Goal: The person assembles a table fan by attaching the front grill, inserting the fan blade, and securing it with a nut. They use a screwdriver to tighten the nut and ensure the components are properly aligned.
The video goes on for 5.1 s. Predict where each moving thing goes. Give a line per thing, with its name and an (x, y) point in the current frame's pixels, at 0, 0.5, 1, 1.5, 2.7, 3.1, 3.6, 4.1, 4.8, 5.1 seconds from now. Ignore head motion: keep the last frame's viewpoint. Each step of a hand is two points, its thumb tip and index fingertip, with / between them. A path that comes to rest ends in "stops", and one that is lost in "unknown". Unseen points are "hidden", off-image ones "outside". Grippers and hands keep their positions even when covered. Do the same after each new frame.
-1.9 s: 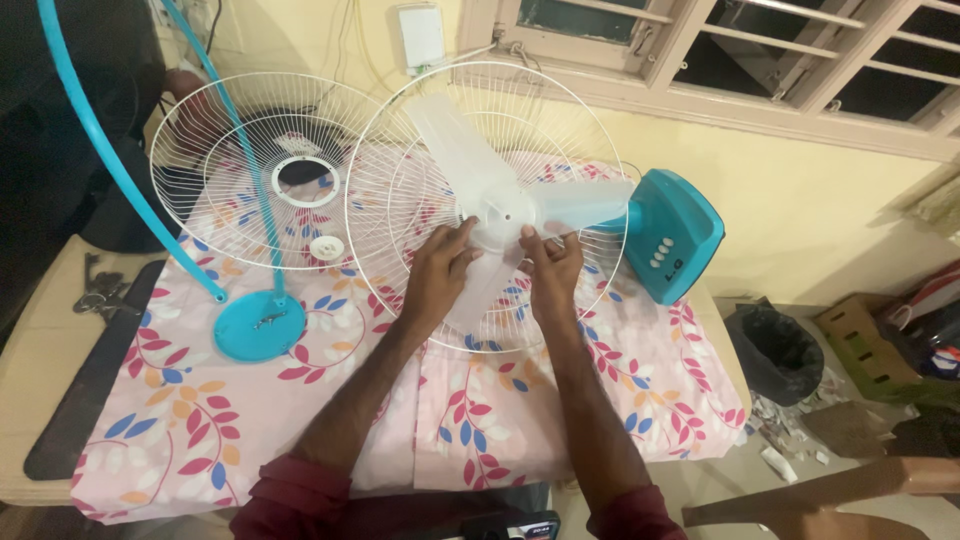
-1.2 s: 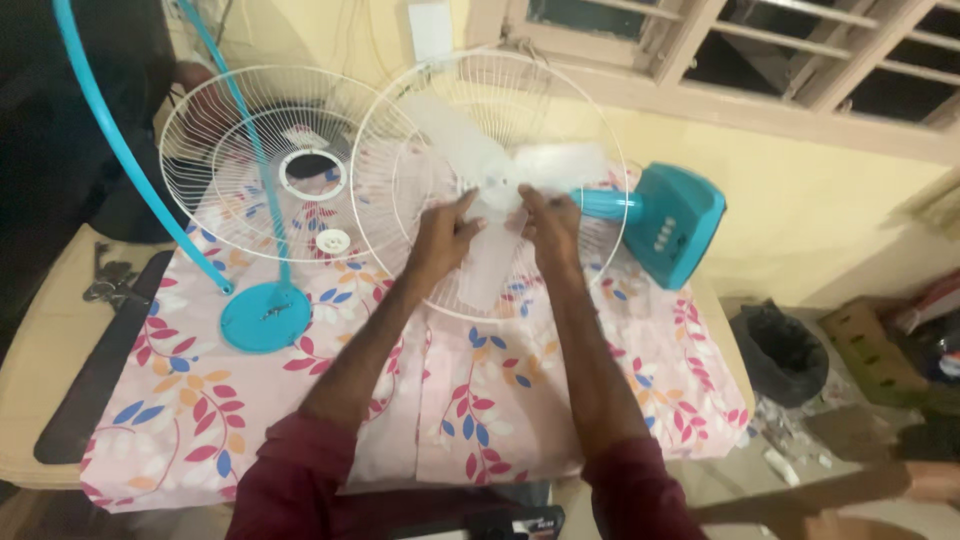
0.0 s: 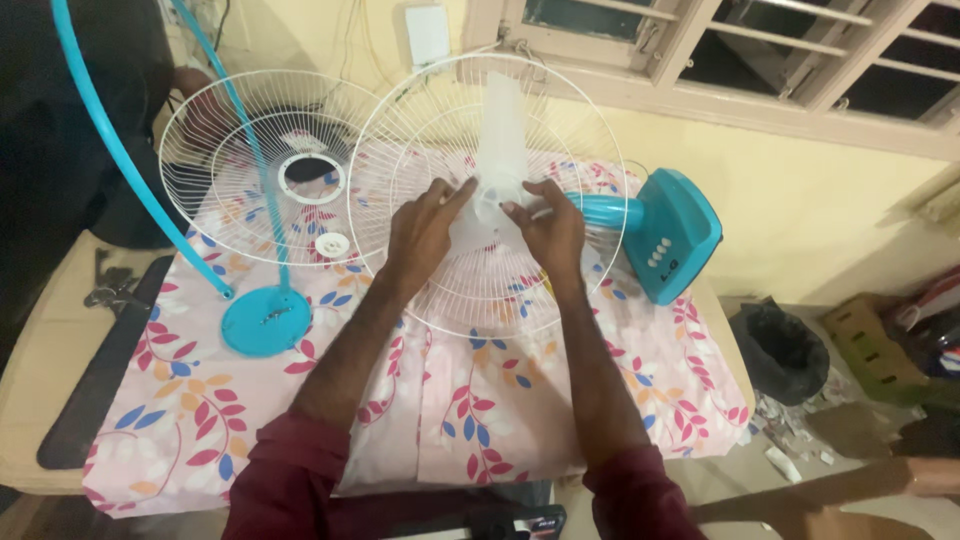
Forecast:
translucent white fan blade: (495, 202) (488, 190) (498, 173) (506, 167) (492, 186) (488, 199) stops
round white plastic nut: (333, 245) (333, 245) (333, 245) (333, 245) (333, 245) (333, 245) (333, 245) (329, 237) (324, 228) (383, 206)
left hand: (450, 213)/(474, 180) (438, 218)/(462, 176) (418, 221)/(393, 203) (421, 247)/(398, 223) (430, 268)/(415, 214) (460, 284)/(434, 240) (417, 236)/(407, 213) (346, 232)/(345, 196) (318, 228)/(319, 213) (374, 209)/(367, 197)
right hand: (505, 210)/(528, 190) (503, 190)/(519, 171) (524, 161)/(532, 160) (529, 158)/(537, 154) (519, 166)/(517, 156) (515, 178)/(519, 165) (522, 200)/(529, 182) (526, 214)/(534, 187) (526, 220)/(519, 193) (512, 222)/(517, 202)

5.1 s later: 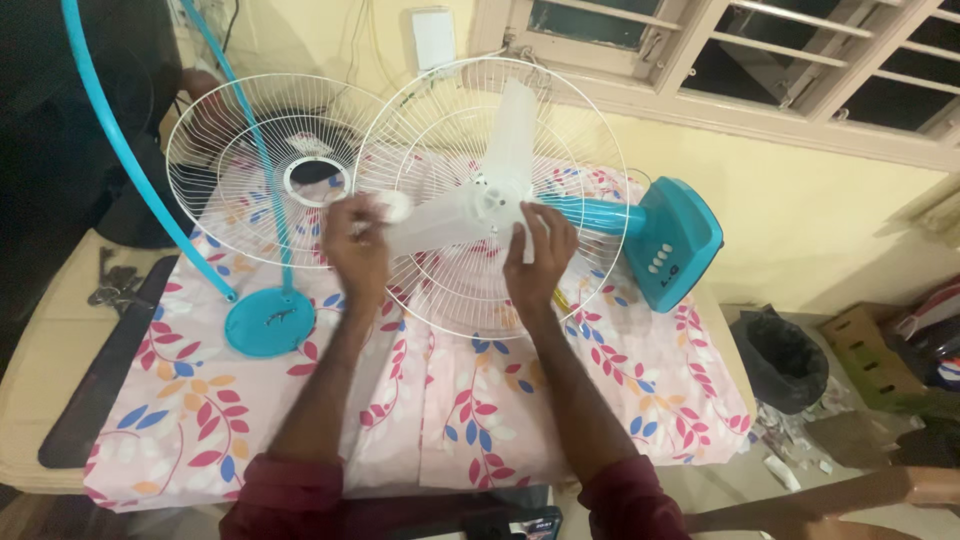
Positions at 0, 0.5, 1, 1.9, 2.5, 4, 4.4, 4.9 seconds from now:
round white plastic nut: (390, 207) (479, 232) (516, 224) (507, 211) (506, 205) stops
left hand: (381, 209)/(374, 198) (468, 249)/(451, 217) (440, 256)/(447, 225) (431, 258)/(449, 229) (427, 258)/(448, 227) (434, 263)/(446, 231) stops
right hand: (518, 224)/(524, 205) (490, 234)/(495, 223) (520, 237)/(531, 233) (505, 227)/(525, 200) (504, 218)/(512, 194) (498, 216)/(514, 203) (500, 218)/(517, 195) (498, 211)/(507, 195)

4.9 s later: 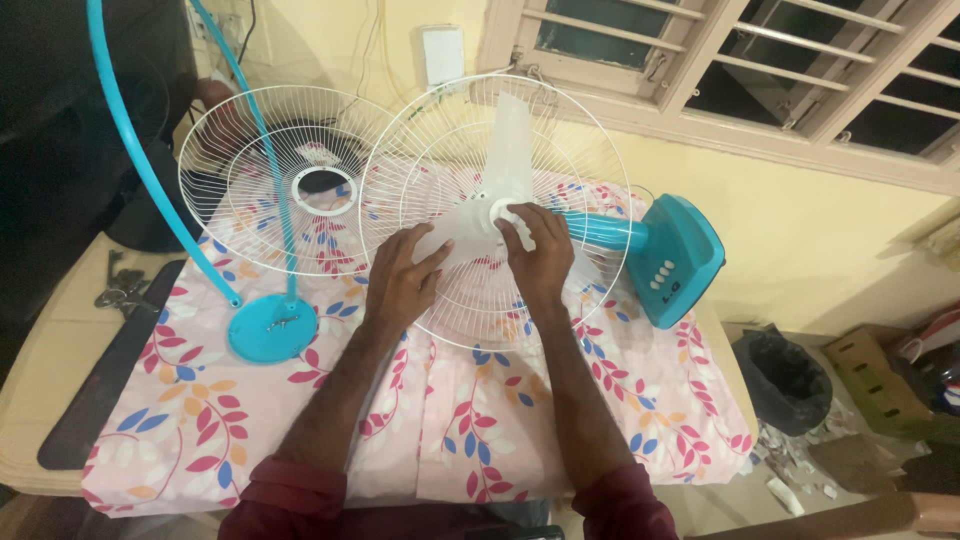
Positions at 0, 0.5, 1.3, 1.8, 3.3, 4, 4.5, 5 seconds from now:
left hand: (437, 273)/(451, 242) (436, 272)/(452, 240) (482, 302)/(489, 282) (480, 295)/(465, 291) (466, 289)/(451, 242) (429, 256)/(425, 235) (439, 264)/(409, 216) (431, 261)/(408, 215)

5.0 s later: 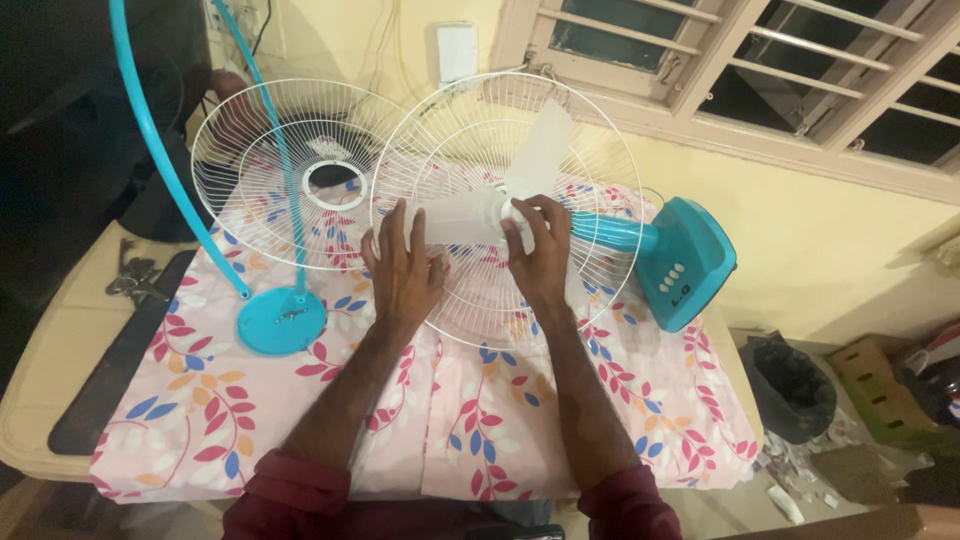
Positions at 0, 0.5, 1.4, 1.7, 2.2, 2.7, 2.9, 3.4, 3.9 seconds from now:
round white plastic nut: (513, 214) (517, 225) (491, 235) (478, 249) (465, 240) (462, 243) (463, 243) (466, 245) (458, 242)
yellow-handled screwdriver: (567, 309) (567, 309) (567, 309) (567, 309) (567, 309) (567, 309) (567, 309) (654, 286) (515, 251)
left hand: (439, 258)/(417, 212) (437, 261)/(415, 216) (471, 269)/(451, 221) (477, 271)/(464, 230) (465, 265)/(453, 221) (464, 266)/(453, 223) (464, 267)/(452, 223) (466, 270)/(456, 226) (462, 264)/(446, 224)
right hand: (506, 224)/(516, 202) (502, 225)/(530, 215) (506, 234)/(498, 219) (494, 249)/(485, 235) (493, 243)/(486, 230) (591, 328)/(597, 327) (580, 329)/(585, 321) (650, 307)/(658, 286) (487, 249)/(494, 236)

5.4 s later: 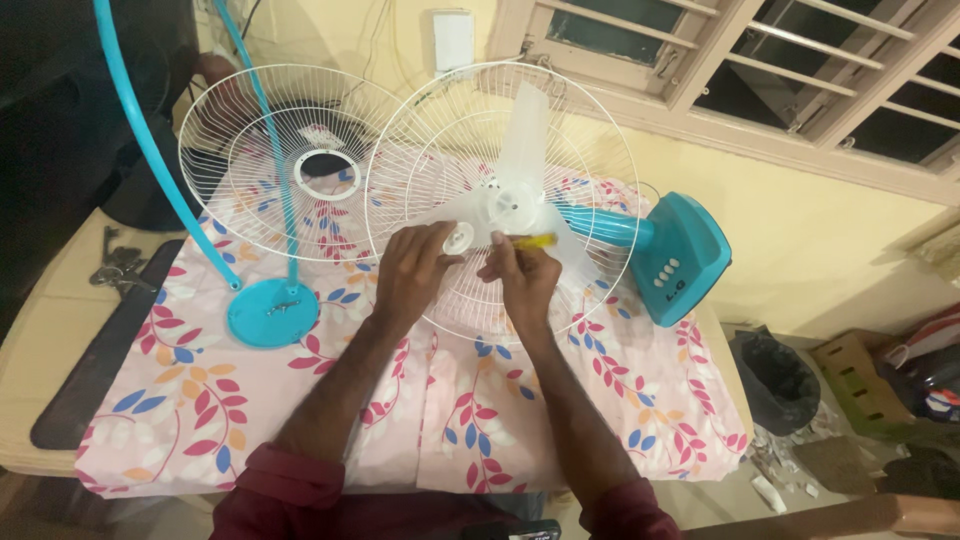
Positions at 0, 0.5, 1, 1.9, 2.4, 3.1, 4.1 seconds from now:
yellow-handled screwdriver: (526, 241) (505, 251) (514, 244) (517, 242) (514, 250) (484, 262) (499, 245)
right hand: (495, 236)/(493, 246) (478, 246)/(481, 240) (491, 240)/(487, 236) (498, 235)/(486, 242) (488, 243)/(484, 235) (477, 261)/(476, 245) (494, 247)/(491, 242)

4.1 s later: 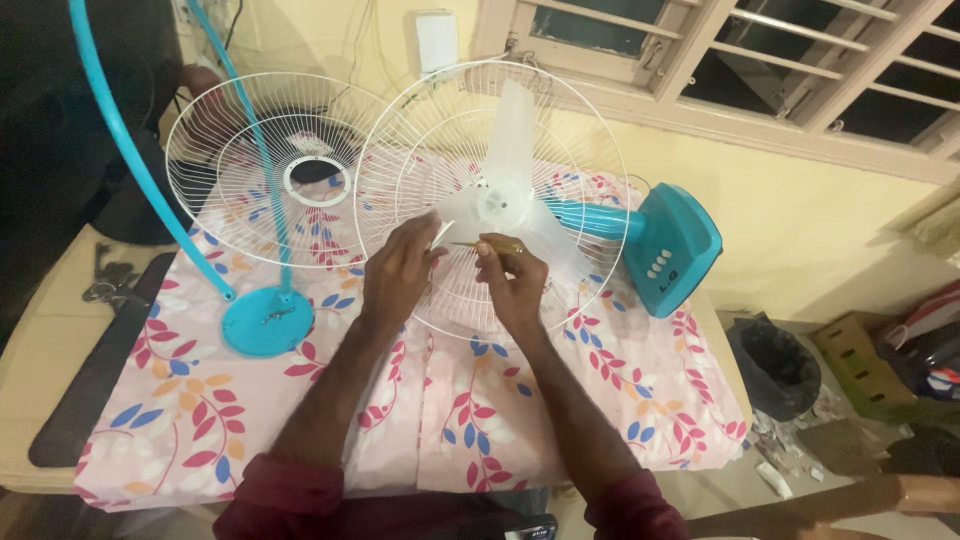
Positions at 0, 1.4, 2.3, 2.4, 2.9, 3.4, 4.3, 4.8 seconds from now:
round white plastic nut: (442, 234) (448, 241) (445, 241) (449, 242) (474, 260) (473, 259) (458, 248) (456, 248)
yellow-handled screwdriver: (492, 246) (627, 230) (511, 278) (511, 278) (511, 278) (511, 278) (515, 267) (506, 265)
left hand: (442, 248)/(434, 218) (438, 253)/(438, 224) (435, 251)/(438, 224) (440, 252)/(440, 224) (460, 269)/(465, 234) (456, 267)/(466, 239) (442, 258)/(449, 232) (444, 259)/(449, 233)
right hand: (487, 248)/(484, 243) (608, 226)/(622, 216) (539, 246)/(546, 235) (546, 244)/(550, 235) (479, 272)/(478, 246) (509, 253)/(512, 234) (500, 266)/(517, 255) (503, 259)/(521, 241)

